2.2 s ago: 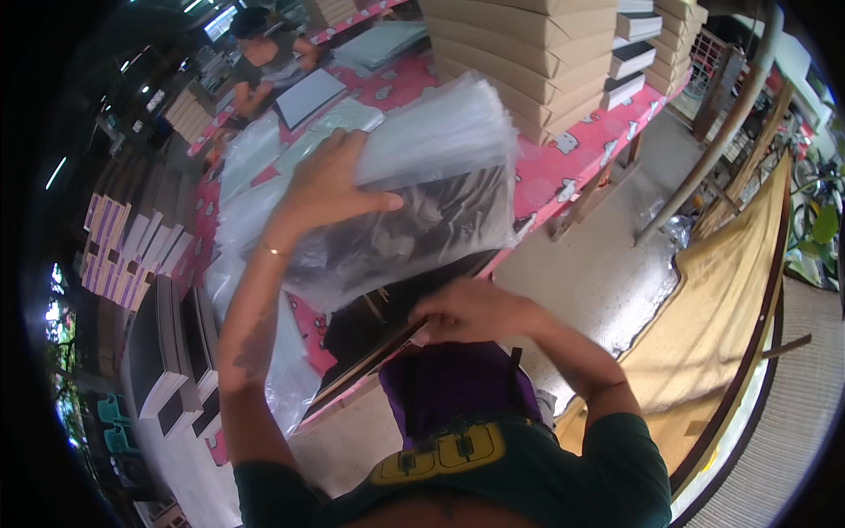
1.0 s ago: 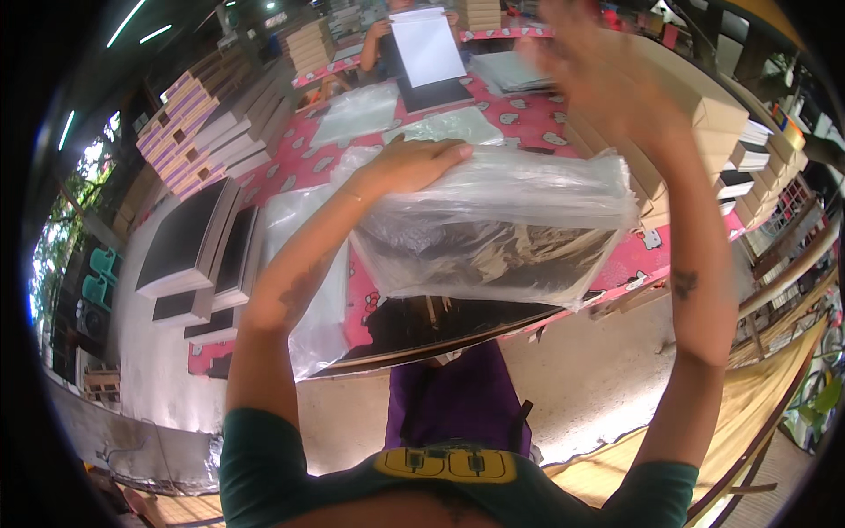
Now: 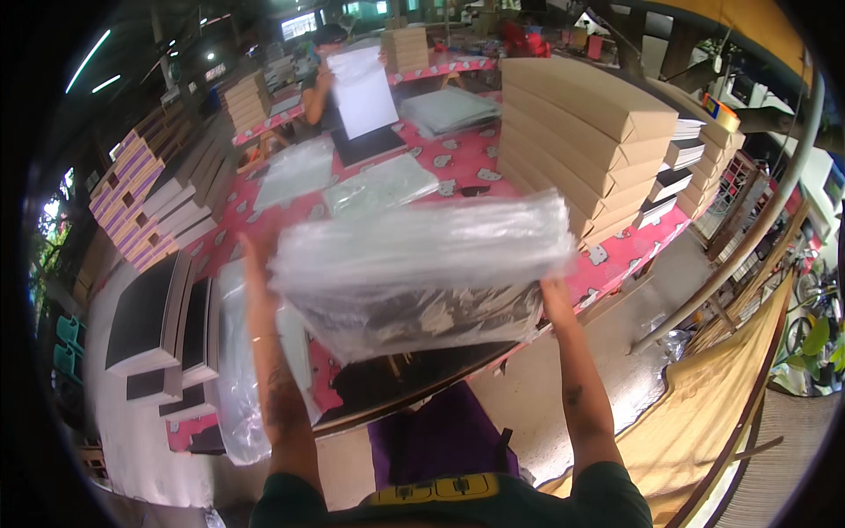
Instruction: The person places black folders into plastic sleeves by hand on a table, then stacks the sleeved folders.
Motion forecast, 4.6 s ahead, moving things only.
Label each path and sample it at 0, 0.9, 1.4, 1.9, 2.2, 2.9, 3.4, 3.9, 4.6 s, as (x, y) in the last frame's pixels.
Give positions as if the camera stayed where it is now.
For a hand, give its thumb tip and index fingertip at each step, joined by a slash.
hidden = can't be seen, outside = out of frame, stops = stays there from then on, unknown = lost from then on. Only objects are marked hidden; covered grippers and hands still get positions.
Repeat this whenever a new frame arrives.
stack of black folders in plastic sleeves: (422, 271) (444, 163) (477, 62) (639, 63) (639, 95) (618, 74) (607, 72) stops
left hand: (255, 245)/(283, 222) (344, 285)/(294, 223) (399, 102)/(373, 82) (579, 12)/(563, 26) (583, 52)/(561, 67) (591, 63)/(593, 75) (584, 89)/(586, 117) (279, 358)/(269, 340) (123, 368)/(135, 364)
right hand: (539, 269)/(536, 249) (557, 189)/(608, 97) (625, 136)/(608, 118) (703, 66)/(694, 86) (700, 105)/(695, 124) (687, 92)/(680, 101) (692, 121)/(689, 132) (490, 302)/(488, 296) (188, 289)/(213, 303)

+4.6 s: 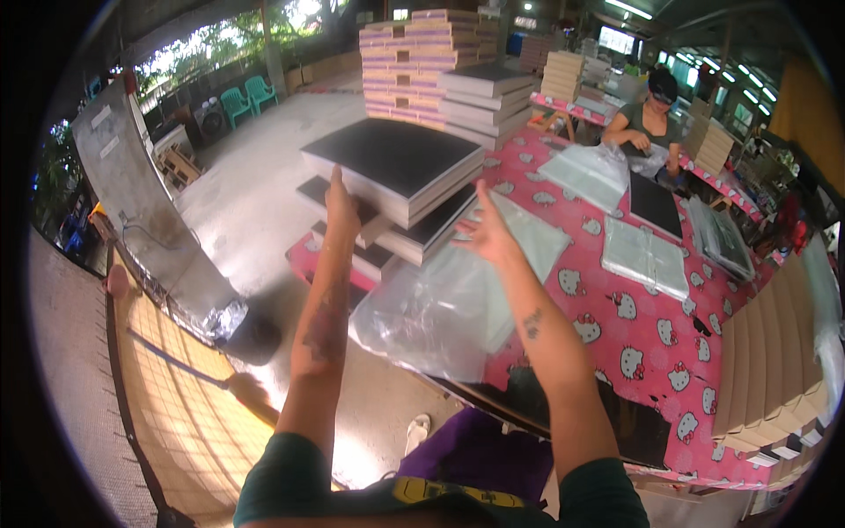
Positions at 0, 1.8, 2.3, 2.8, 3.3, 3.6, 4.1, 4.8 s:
stack of black-and-white folders: (393, 161) (599, 262) (633, 316) (627, 318) (631, 318) (641, 320) (627, 316) (592, 283)
left hand: (345, 165)/(355, 174) (531, 319)/(528, 272) (572, 348)/(570, 317) (569, 340)/(561, 318) (603, 348)/(564, 307) (603, 366)/(570, 316) (585, 363)/(553, 314) (483, 342)/(493, 320)
right hand: (488, 186)/(480, 210) (626, 350)/(641, 329) (642, 392)/(666, 370) (644, 388)/(660, 374) (628, 374)/(614, 353) (620, 383)/(609, 366) (606, 369)/(597, 353) (642, 401)/(677, 381)

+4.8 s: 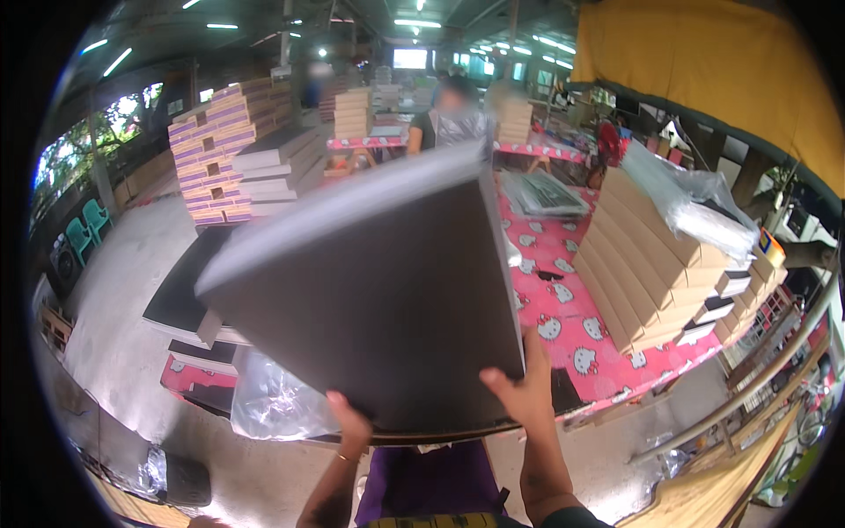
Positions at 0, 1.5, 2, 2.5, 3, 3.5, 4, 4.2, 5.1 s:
stack of black-and-white folders: (389, 297) (428, 372) (395, 388) stops
clear plastic sleeve: (280, 396) (280, 396) (280, 396) (301, 351) (305, 353) (295, 360) (414, 345) (453, 352) (406, 412)
left hand: (331, 390)/(336, 368) (391, 370)/(389, 389) (307, 401)/(298, 392) (321, 396)/(311, 385) (306, 378)/(302, 378) (302, 352)/(300, 352) (342, 388)/(321, 370) (337, 356)/(324, 339) (381, 387)/(376, 385)
right hand: (475, 372)/(507, 337) (500, 367)/(491, 383) (572, 381)/(585, 363) (544, 377)/(559, 357) (530, 373)/(545, 350) (445, 366)/(444, 337) (488, 328)/(474, 321) (526, 330)/(515, 321) (477, 392)/(465, 376)

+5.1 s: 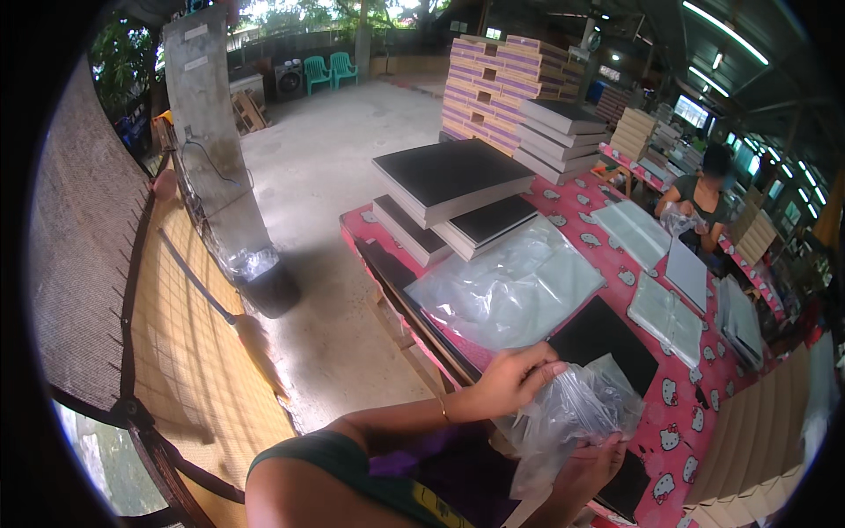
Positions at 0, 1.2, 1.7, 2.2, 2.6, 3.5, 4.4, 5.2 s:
clear plastic sleeve: (574, 412) (558, 410) (547, 431) (577, 415) (547, 446) (510, 483) (529, 470) (645, 307)
single black-and-white folder: hidden hidden hidden hidden hidden (580, 390) (570, 420) (634, 315)
left hand: (563, 376)/(558, 371) (538, 352)/(535, 351) (547, 402)/(585, 384) (530, 381)/(547, 350) (520, 429)/(506, 414) (468, 439)/(478, 448) (474, 404)/(480, 384) (558, 315)/(562, 300)
right hand: (613, 438)/(613, 418) (607, 448)/(601, 424) (551, 448)/(566, 421) (628, 455)/(640, 440) (639, 474)/(646, 460) outside/(551, 512) (593, 517)/(603, 511) (649, 396)/(647, 389)

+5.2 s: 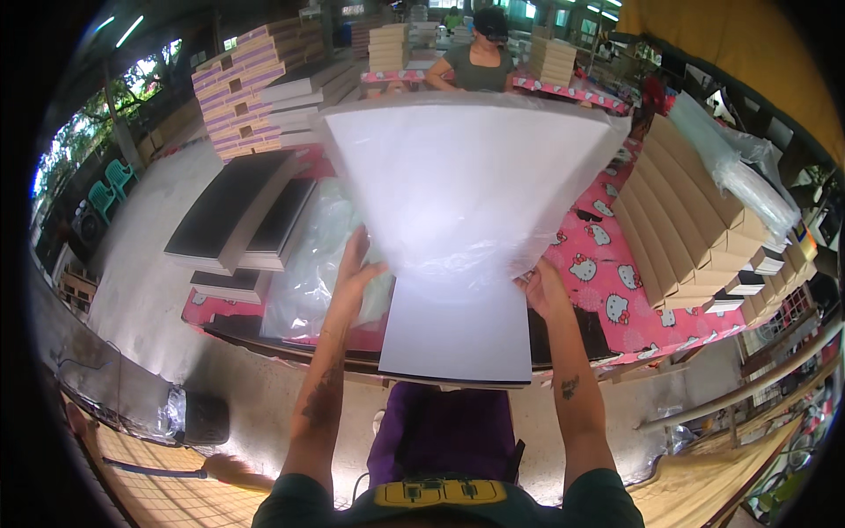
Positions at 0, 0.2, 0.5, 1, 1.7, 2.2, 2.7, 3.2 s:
clear plastic sleeve: (469, 185) (496, 153) (517, 158) (598, 216) (578, 261) stops
single black-and-white folder: (465, 198) (493, 156) (514, 160) (596, 220) (578, 262) stops
clear plastic sleeve: (317, 261) (317, 261) (317, 261) (317, 261) (374, 266) (483, 294) (497, 340) (486, 356)
left hand: (387, 252)/(383, 236) (410, 213)/(406, 202) (451, 184)/(449, 190) (385, 272)/(388, 267) (418, 273)/(415, 271) (395, 310)/(384, 277) (475, 342)/(473, 326) (407, 351)/(415, 344)
right hand: (534, 254)/(527, 250) (551, 256)/(544, 252) (599, 249)/(593, 238) (639, 292)/(637, 283) (485, 326)/(475, 300) (576, 279)/(565, 275) (502, 344)/(504, 323) (546, 364)/(539, 317)

